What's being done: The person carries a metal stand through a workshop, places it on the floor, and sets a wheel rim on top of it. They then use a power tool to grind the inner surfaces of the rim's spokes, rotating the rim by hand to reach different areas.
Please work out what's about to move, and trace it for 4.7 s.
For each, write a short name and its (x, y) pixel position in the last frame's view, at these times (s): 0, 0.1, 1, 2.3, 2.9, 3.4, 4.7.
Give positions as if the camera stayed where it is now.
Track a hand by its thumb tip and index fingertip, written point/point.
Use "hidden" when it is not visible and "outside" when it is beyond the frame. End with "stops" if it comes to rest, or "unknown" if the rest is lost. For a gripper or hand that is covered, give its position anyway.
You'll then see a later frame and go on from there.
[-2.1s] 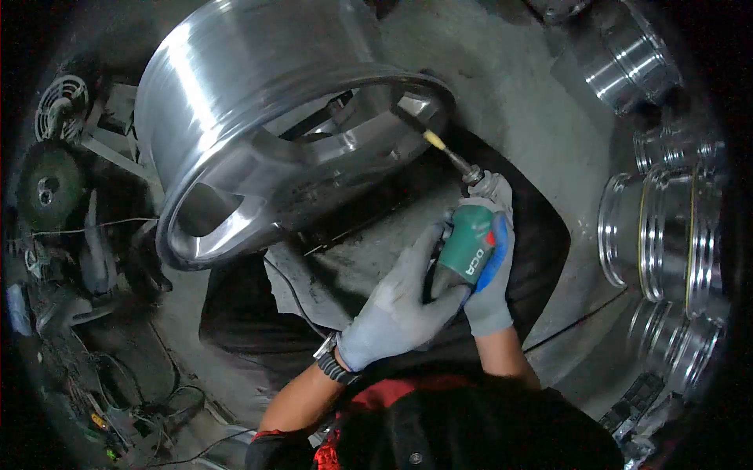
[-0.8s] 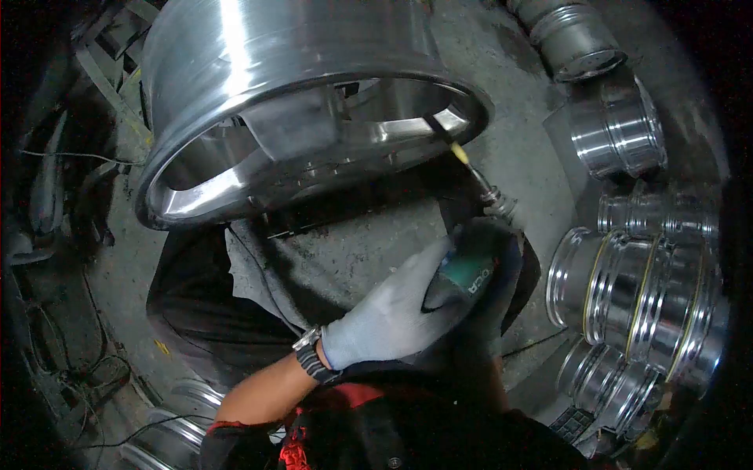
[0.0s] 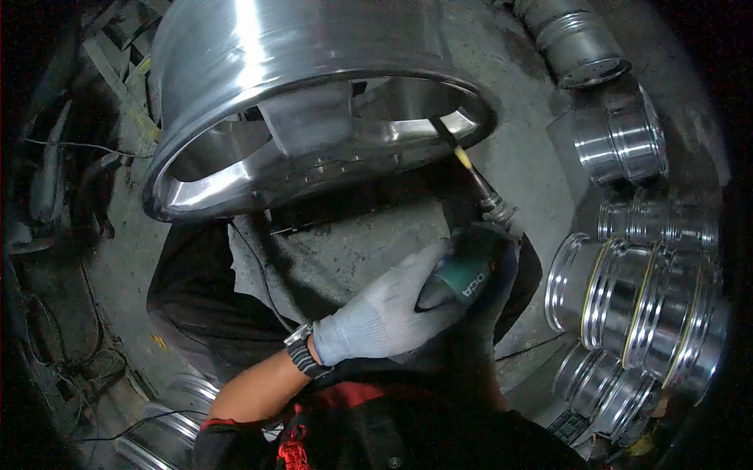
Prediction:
green angle grinder with sanding bit: (469, 266) (462, 269) (453, 270) (458, 269) (470, 267) (471, 263) (455, 272)
left hand: (447, 309)/(446, 239) (441, 315)/(437, 244) (431, 321)/(431, 247) (438, 320)/(426, 248) (454, 314)/(452, 243) (456, 309)/(448, 241) (440, 320)/(428, 253)
right hand: (515, 241)/(483, 226) (504, 243)/(474, 230) (491, 245)/(467, 226) (485, 251)/(459, 233) (498, 245)/(474, 228) (500, 248)/(476, 228) (482, 245)/(459, 233)

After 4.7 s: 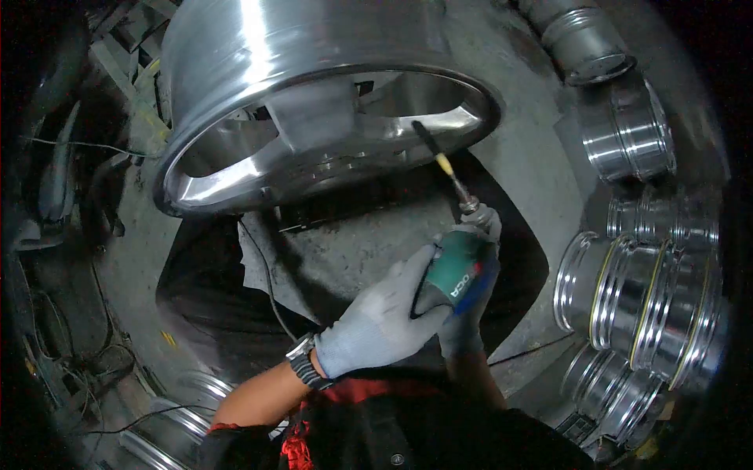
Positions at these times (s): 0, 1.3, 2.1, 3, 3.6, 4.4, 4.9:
green angle grinder with sanding bit: (456, 266) (469, 290) (486, 296) (489, 291) (509, 272) (509, 262) (510, 259)
left hand: (441, 313)/(429, 246) (166, 196)/(163, 200) (160, 192)/(150, 174) (405, 276)/(407, 238) (523, 251)/(525, 229) (515, 252)/(533, 228) (514, 253)/(528, 225)
right hand: (483, 239)/(461, 227) (515, 272)/(469, 261) (537, 287)/(496, 267) (537, 286)/(500, 249) (544, 260)/(519, 234) (543, 255)/(515, 222) (543, 251)/(518, 221)

